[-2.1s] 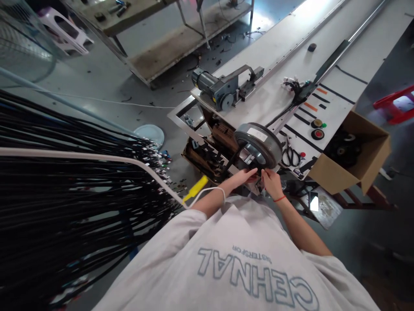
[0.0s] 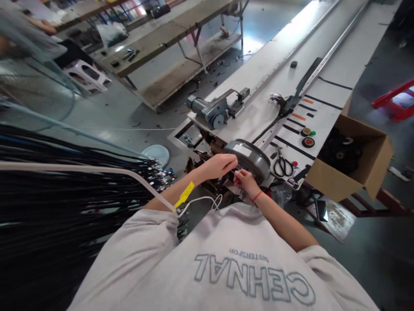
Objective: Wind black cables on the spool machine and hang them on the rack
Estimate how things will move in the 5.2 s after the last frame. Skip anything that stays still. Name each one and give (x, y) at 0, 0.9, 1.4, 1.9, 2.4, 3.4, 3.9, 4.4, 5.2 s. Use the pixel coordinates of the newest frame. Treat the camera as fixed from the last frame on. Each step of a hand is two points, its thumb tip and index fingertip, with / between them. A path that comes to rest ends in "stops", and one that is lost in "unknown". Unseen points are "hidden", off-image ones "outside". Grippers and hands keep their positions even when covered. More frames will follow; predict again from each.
black cable with connectors: (233, 174) (222, 180) (232, 171) (233, 176) (232, 176) (228, 171) (225, 178) (225, 175) (231, 182)
left hand: (234, 164)/(231, 169) (214, 169)/(224, 170) (231, 177)/(232, 173) (233, 175)/(234, 184) (230, 175)/(233, 183) (225, 170)/(228, 176) (227, 176)/(226, 180) (227, 176)/(226, 183) (236, 187)/(233, 188)
right hand: (234, 172)/(236, 177) (238, 168)/(237, 168) (240, 176)/(238, 176) (241, 177)/(239, 177) (241, 178)/(239, 178) (237, 175)/(236, 168) (303, 138)/(301, 132) (304, 140)/(310, 135) (304, 140)/(311, 134)

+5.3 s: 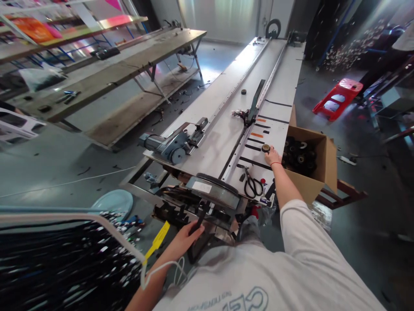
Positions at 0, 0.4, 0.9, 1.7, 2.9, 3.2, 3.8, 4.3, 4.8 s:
black cable with connectors: (199, 223) (198, 230) (201, 216) (197, 204) (200, 210) (200, 216) (200, 218) (202, 222) (207, 216)
left hand: (206, 228)/(203, 232) (206, 234)/(202, 240) (203, 215)/(204, 223) (193, 207)/(196, 214) (197, 217)/(200, 223) (199, 222)/(201, 227) (200, 222)/(202, 229) (203, 224)/(205, 230) (205, 222)/(208, 229)
right hand: (267, 153)/(272, 146) (267, 153)/(272, 146) (262, 156)/(264, 147) (212, 212)/(211, 197) (209, 203)/(208, 200) (205, 203)/(202, 203) (205, 212)/(200, 202) (198, 211)/(203, 209) (263, 175)/(268, 176)

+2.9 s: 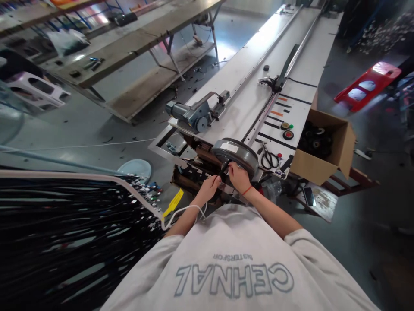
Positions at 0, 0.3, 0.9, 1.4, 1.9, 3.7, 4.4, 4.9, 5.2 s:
black cable with connectors: (222, 173) (220, 178) (221, 180) (223, 183) (227, 179) (216, 190) (208, 195) (218, 188) (221, 184)
left hand: (220, 177)/(220, 184) (220, 183)/(221, 188) (222, 182)/(222, 189) (224, 184)/(225, 190) (226, 183)/(227, 191) (214, 204)/(209, 206) (200, 208)/(199, 212) (216, 194)/(216, 200) (223, 186)/(223, 190)
right hand: (230, 168)/(228, 166) (227, 167)/(224, 167) (227, 175)/(222, 166) (220, 174)/(223, 173) (280, 151)/(285, 153) (281, 152)/(291, 160) stops

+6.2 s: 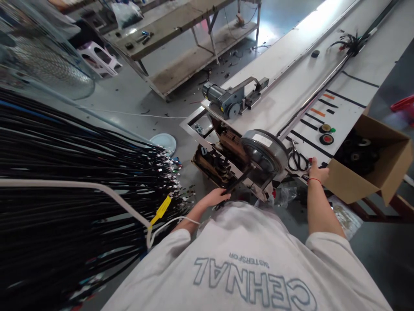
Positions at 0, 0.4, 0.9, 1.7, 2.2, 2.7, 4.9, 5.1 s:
black cable with connectors: (234, 186) (238, 178) (243, 174) (236, 185) (241, 180) (243, 174) (302, 110) (301, 105)
left hand: (231, 195)/(227, 200) (239, 183)/(235, 189) (247, 178)/(245, 181) (239, 193)/(235, 198) (245, 184)/(242, 189) (244, 177)/(242, 180) (252, 160)/(247, 158) (244, 153)/(242, 151)
right hand: (312, 159)/(320, 168) (312, 159)/(320, 167) (312, 159)/(320, 168) (313, 158)/(320, 168) (311, 159)/(320, 167) (311, 159)/(320, 167) (294, 167)/(297, 165) (291, 174)/(292, 173)

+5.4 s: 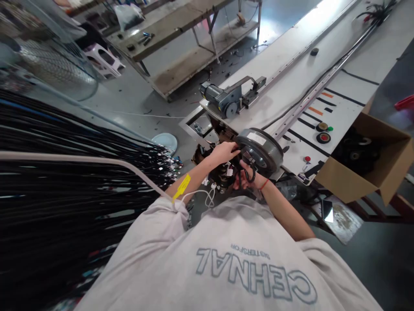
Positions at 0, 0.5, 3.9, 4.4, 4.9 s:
black cable with connectors: (294, 106) (303, 102) (234, 159) (116, 307) hidden
black scissors: (246, 171) (293, 163) hidden hidden hidden
left hand: (240, 152)/(237, 151) (238, 156)/(239, 155) (234, 162)/(235, 167) outside/(142, 301) unknown
right hand: (244, 164)/(241, 185) (287, 166)/(292, 169) unknown

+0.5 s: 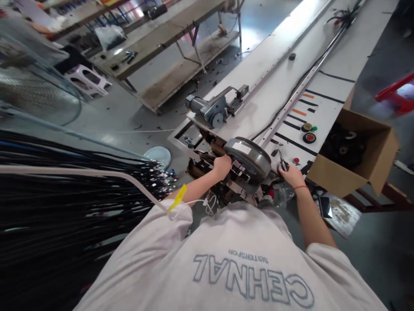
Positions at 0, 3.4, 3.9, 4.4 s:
black cable with connectors: (285, 105) (224, 168) outside hidden
left hand: (228, 164)/(229, 162) (224, 171)/(226, 176) outside unknown

